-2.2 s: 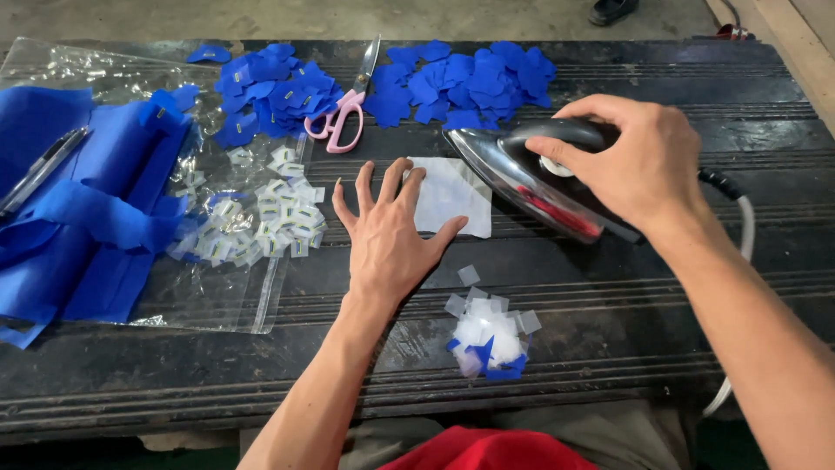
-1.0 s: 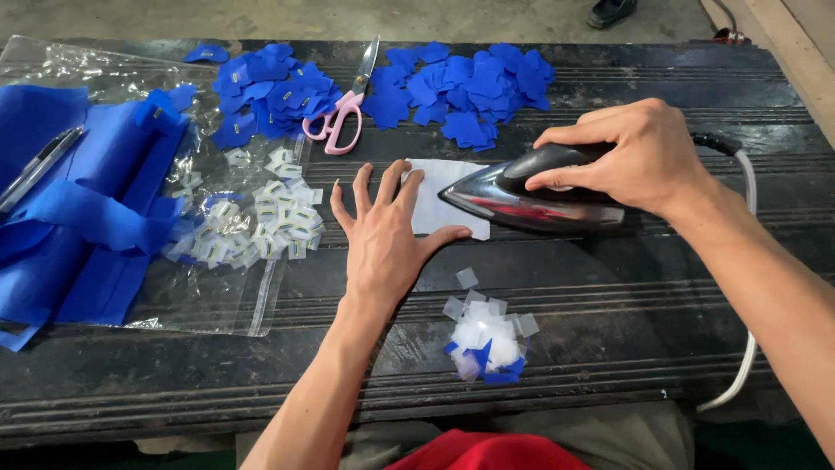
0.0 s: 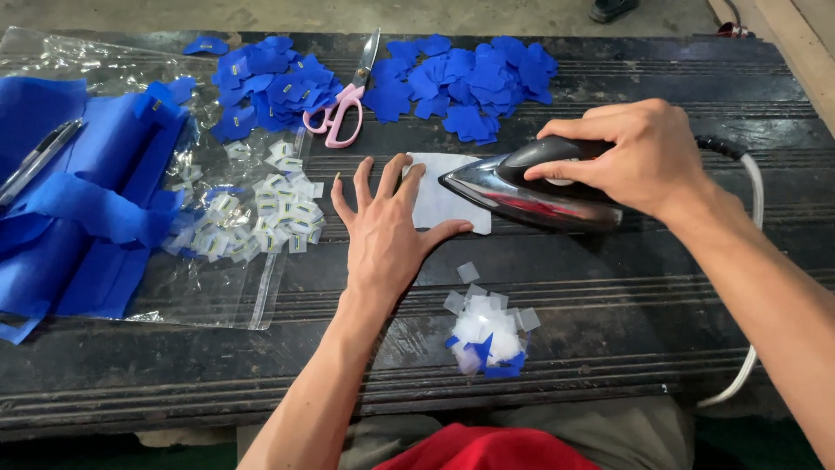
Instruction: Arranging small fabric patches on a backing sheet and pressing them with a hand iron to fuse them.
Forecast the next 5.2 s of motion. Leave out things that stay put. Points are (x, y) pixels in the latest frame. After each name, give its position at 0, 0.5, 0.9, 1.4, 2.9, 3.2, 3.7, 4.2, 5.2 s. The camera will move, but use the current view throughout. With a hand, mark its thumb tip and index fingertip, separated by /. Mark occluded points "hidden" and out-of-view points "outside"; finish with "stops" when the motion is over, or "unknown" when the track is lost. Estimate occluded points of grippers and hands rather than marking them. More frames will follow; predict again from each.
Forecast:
black and chrome clothes iron: (543, 185) (538, 186) (575, 153) (642, 76) (673, 85) stops
white square pressing cloth: (447, 192) (447, 192) (447, 192) (447, 192) (447, 192) (447, 192) (449, 189) (441, 178) (388, 152)
left hand: (470, 224)/(423, 169) (471, 225)/(422, 170) (471, 224)/(422, 169) (471, 223)/(422, 170) (468, 227)/(422, 170) (467, 225)/(420, 170) (468, 236)/(455, 205) (436, 196)/(435, 194) (427, 166)/(399, 168)
right hand: (533, 174)/(546, 134) (529, 176)/(539, 138) (583, 121)/(609, 101) (677, 63)/(688, 80) (557, 196)/(566, 160) (490, 196)/(478, 179) (484, 199)/(475, 190) (517, 181)/(519, 172) (477, 207)/(462, 201)

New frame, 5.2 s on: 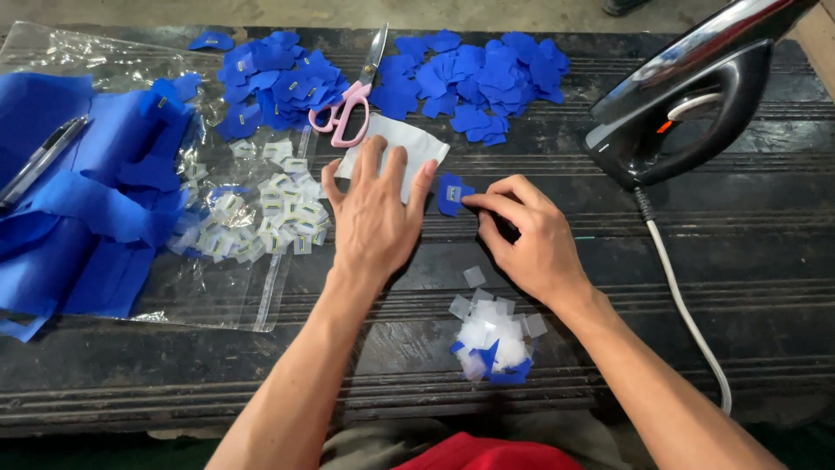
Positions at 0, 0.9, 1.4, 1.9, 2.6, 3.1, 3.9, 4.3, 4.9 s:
left hand: (433, 168)/(405, 169) (325, 168)/(324, 163) (192, 202)/(192, 183) (188, 143)/(178, 125) (444, 112)/(446, 91) (466, 155)/(467, 148) (451, 212)/(446, 189) stops
right hand: (484, 210)/(469, 204) (482, 210)/(469, 202) (481, 210)/(464, 199) (479, 210)/(464, 200) (481, 211)/(467, 200) (482, 210)/(470, 201) (460, 199)/(457, 187) stops

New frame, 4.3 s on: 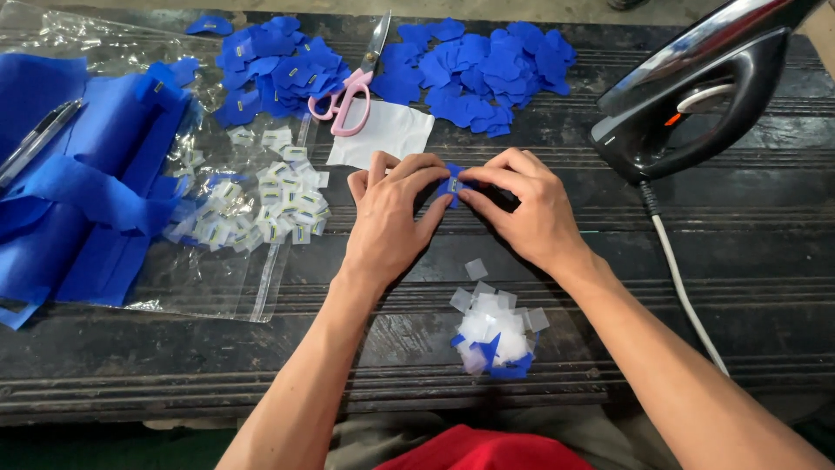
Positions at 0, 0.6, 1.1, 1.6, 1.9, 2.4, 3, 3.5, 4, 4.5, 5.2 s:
clear square backing film: (454, 185) (454, 185) (454, 185) (457, 187) (458, 187) (482, 268) (474, 270) (482, 287) hidden hidden hidden
left hand: (447, 199)/(446, 177) (449, 203)/(449, 175) (451, 205)/(448, 175) (451, 206)/(448, 174) (450, 207)/(448, 176) (449, 206)/(448, 176) (452, 202)/(449, 184) (453, 194)/(452, 174) (453, 200)/(448, 138) (456, 198)/(446, 136) (444, 193)/(433, 144)
right hand: (462, 189)/(461, 175) (462, 189)/(461, 173) (462, 189)/(460, 176) (464, 190)/(461, 176) (463, 191)/(462, 187) (487, 268)/(493, 255) (482, 271)/(476, 257) (493, 187)/(491, 179) (458, 189)/(459, 147) (461, 193)/(461, 162) (457, 188)/(460, 187)

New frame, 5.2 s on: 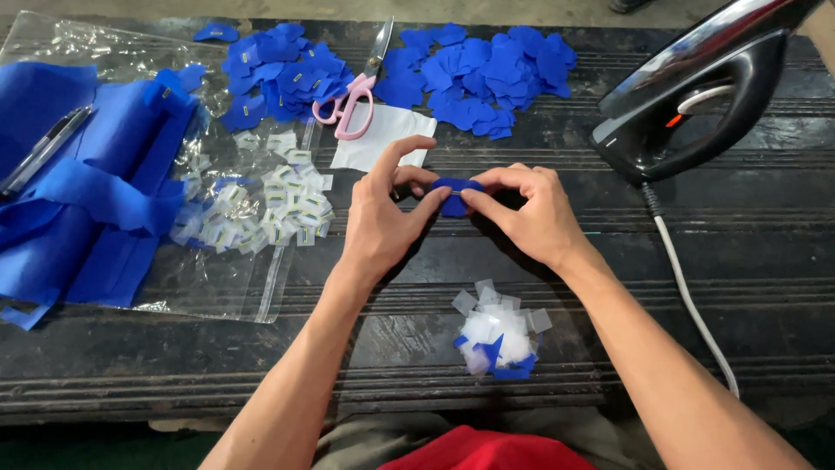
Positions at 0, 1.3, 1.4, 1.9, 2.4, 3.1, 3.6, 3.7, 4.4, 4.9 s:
blue fabric patch with label: (455, 196) (456, 190) (456, 186) (269, 60) hidden hidden hidden hidden hidden hidden
left hand: (445, 196)/(434, 147) (447, 186)/(450, 184) (448, 184)/(452, 177) (293, 57)/(296, 56) (275, 60)/(269, 58) (327, 100)/(328, 99) (442, 177)/(432, 165) (439, 176)/(431, 168) (431, 176)/(429, 169) (459, 187)/(452, 158)
right hand: (458, 191)/(461, 190) (466, 186)/(467, 185) (470, 184)/(467, 182) (468, 183)/(459, 184) (471, 183)/(459, 187) (471, 184)/(460, 186) (462, 173)/(461, 171) (463, 169)/(459, 165) (457, 153)/(450, 136) (479, 157)/(470, 141)

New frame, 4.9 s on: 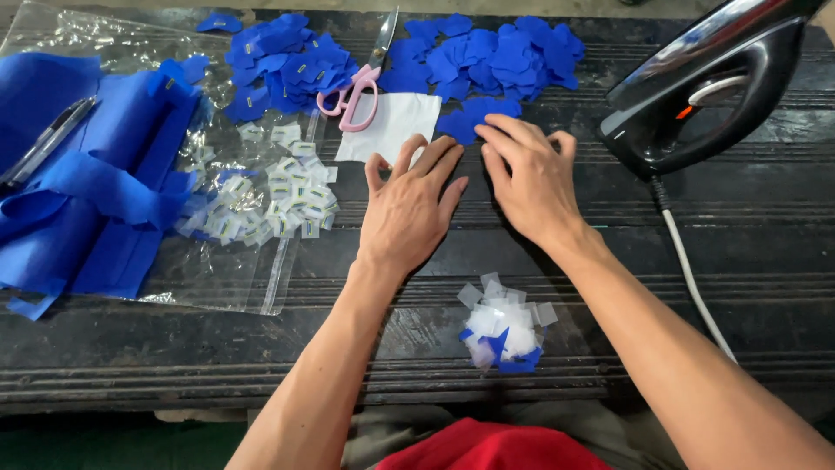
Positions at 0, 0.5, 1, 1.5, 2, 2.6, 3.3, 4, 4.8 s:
plain blue fabric patch: (457, 127) (454, 132) (460, 150) (458, 164) (459, 168) (461, 176) (463, 185) (458, 183) (461, 178)
left hand: (466, 179)/(459, 150) (475, 187)/(465, 154) (473, 190)/(471, 172) (464, 185)/(464, 180) (459, 184)/(456, 174) (461, 191)/(456, 183) (458, 166)/(445, 181) (429, 151)/(403, 142) (446, 193)/(447, 172)
right hand: (486, 149)/(477, 132) (487, 145)/(479, 127) (483, 153)/(466, 129) (466, 175)/(469, 169) (469, 176)/(474, 169) (474, 188)/(471, 175) (469, 190)/(475, 177) (472, 184)/(473, 173) (480, 179)/(471, 165)

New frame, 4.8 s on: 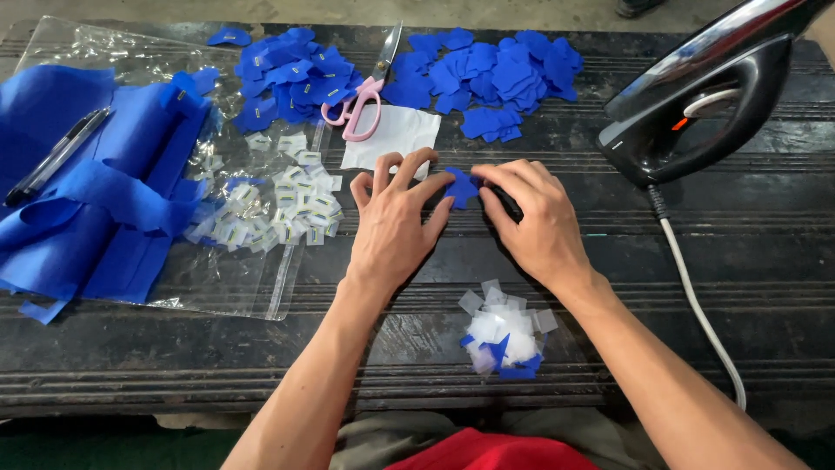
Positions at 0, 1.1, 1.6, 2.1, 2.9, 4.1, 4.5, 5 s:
small translucent transfer label: hidden (312, 204) (430, 168) (478, 183) (479, 179) (480, 182) (480, 184) (474, 192)
left hand: (448, 202)/(449, 182) (326, 210)/(311, 199) (442, 186)/(429, 138) (478, 197)/(485, 167) (474, 184)/(477, 172) (481, 184)/(476, 175) (477, 182)/(481, 171) (461, 194)/(466, 165)
right hand: (481, 188)/(472, 175) (478, 195)/(471, 180) (482, 185)/(471, 174) (485, 183)/(482, 186) (478, 188)/(484, 180) (484, 186)/(485, 182) (480, 192)/(481, 190) (470, 199)/(472, 196)

